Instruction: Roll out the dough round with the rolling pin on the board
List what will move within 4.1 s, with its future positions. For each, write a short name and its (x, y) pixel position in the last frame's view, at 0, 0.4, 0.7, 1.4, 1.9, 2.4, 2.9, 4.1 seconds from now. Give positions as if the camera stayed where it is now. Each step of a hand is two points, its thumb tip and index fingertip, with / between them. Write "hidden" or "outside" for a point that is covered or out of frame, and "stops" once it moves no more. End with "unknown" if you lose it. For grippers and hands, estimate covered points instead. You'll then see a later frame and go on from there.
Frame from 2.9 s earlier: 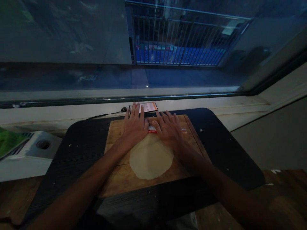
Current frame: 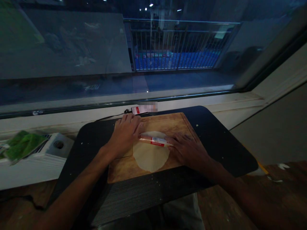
wooden rolling pin with red label: (155, 141) (155, 139) (156, 132) (155, 137) (156, 129) (157, 138) (156, 131) (148, 138)
left hand: (141, 123)/(140, 121) (146, 125)/(145, 115) (144, 115)/(141, 107) (147, 129)/(146, 119) (147, 114)/(145, 107) (149, 133)/(149, 124) (149, 121)/(149, 112) (142, 132)/(138, 128)
right hand: (170, 146)/(162, 136) (164, 137)/(158, 125) (161, 121)/(157, 112) (164, 136)/(160, 122) (161, 118)/(158, 109) (162, 140)/(159, 126) (164, 123)/(162, 110) (152, 124)/(153, 123)

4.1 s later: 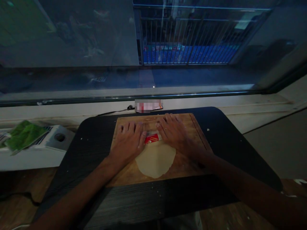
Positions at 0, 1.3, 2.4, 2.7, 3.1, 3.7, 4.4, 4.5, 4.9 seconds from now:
wooden rolling pin with red label: (151, 139) (151, 137) (153, 136) (151, 132) (151, 130) (155, 141) (150, 149) (152, 148) (150, 150)
left hand: (145, 132)/(141, 127) (144, 131)/(143, 120) (146, 134)/(143, 122) (144, 123)/(141, 115) (145, 122)/(143, 116) (151, 145)/(148, 131) (132, 156)/(137, 144) (129, 156)/(136, 144) (124, 162)/(137, 147)
right hand: (157, 124)/(158, 122) (156, 124)/(153, 112) (157, 126)/(153, 114) (153, 117)/(149, 107) (152, 115)/(148, 105) (161, 142)/(157, 128) (167, 153)/(162, 139) (168, 150)/(162, 137) (172, 150)/(162, 141)

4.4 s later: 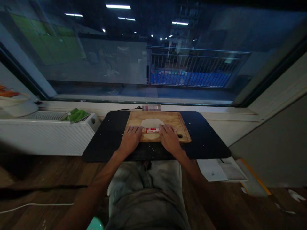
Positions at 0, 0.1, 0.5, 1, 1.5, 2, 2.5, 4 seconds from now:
wooden rolling pin with red label: (151, 130) (153, 130) (151, 131) (151, 133) (153, 128) (163, 117) (164, 115) (149, 125)
left hand: (140, 133)/(143, 128) (138, 133)/(142, 128) (134, 135)/(143, 129) (134, 136)/(142, 130) (138, 123)/(141, 118) (156, 123)/(153, 117) (155, 120)/(151, 119) (141, 122)/(142, 119)
right hand: (161, 132)/(159, 125) (162, 131)/(159, 125) (165, 133)/(159, 128) (164, 134)/(162, 131) (164, 131)/(161, 126) (172, 123)/(171, 118) (175, 123)/(173, 119) (158, 121)/(156, 118)

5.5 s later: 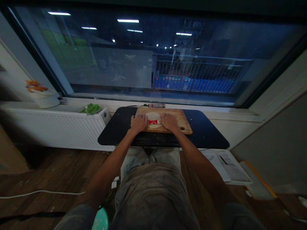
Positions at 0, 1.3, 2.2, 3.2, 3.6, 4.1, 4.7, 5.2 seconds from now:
left hand: (147, 117)/(146, 116) (147, 123)/(146, 122) (146, 121)/(146, 121) (146, 120)/(146, 120) (147, 119)/(146, 120) (147, 120)/(146, 119) (148, 120)/(147, 122) (148, 121)/(147, 123)
right hand: (161, 116)/(163, 116) (161, 118)/(161, 118) (162, 118)/(164, 118) (163, 125)/(166, 121) (163, 119)/(165, 121) (162, 117)/(162, 117) (164, 118)/(166, 119) (165, 120)/(166, 119)

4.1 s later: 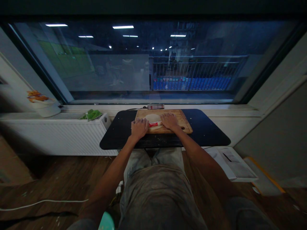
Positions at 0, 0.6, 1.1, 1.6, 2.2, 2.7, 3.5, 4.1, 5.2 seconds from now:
wooden rolling pin with red label: (152, 125) (153, 126) (154, 127) (155, 129) (158, 127) (163, 116) (162, 119) (155, 120) (155, 121)
flat round of dough: (153, 121) (153, 121) (153, 121) (153, 121) (153, 121) (153, 123) (156, 126) stops
left hand: (147, 122)/(146, 121) (148, 122)/(147, 124) (148, 123)/(147, 125) (148, 127)/(149, 125) (143, 119)/(144, 122) (155, 119)/(153, 115) (151, 120)/(147, 119) (149, 115)/(147, 115) (148, 120)/(147, 118)
right hand: (161, 118)/(162, 118) (164, 119)/(165, 120) (165, 121)/(166, 120) (165, 124)/(166, 120) (167, 127)/(167, 124) (174, 121)/(175, 118) (172, 122)/(172, 118) (162, 118)/(161, 116) (162, 122)/(162, 117)

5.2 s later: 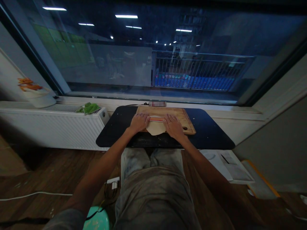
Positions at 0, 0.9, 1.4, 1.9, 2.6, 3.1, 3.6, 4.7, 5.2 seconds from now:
left hand: (148, 118)/(147, 116) (149, 118)/(149, 117) (148, 124)/(150, 119) (145, 116)/(145, 116) (145, 113)/(146, 112) (145, 113)/(145, 109) (144, 117)/(146, 112) (145, 123)/(148, 116) (134, 110)/(133, 105)
right hand: (164, 121)/(164, 115) (166, 119)/(164, 115) (169, 124)/(166, 119) (165, 114)/(163, 113) (164, 113)/(162, 113) (164, 115)/(162, 112) (163, 116)/(162, 116) (167, 124)/(167, 120) (171, 122)/(171, 117)

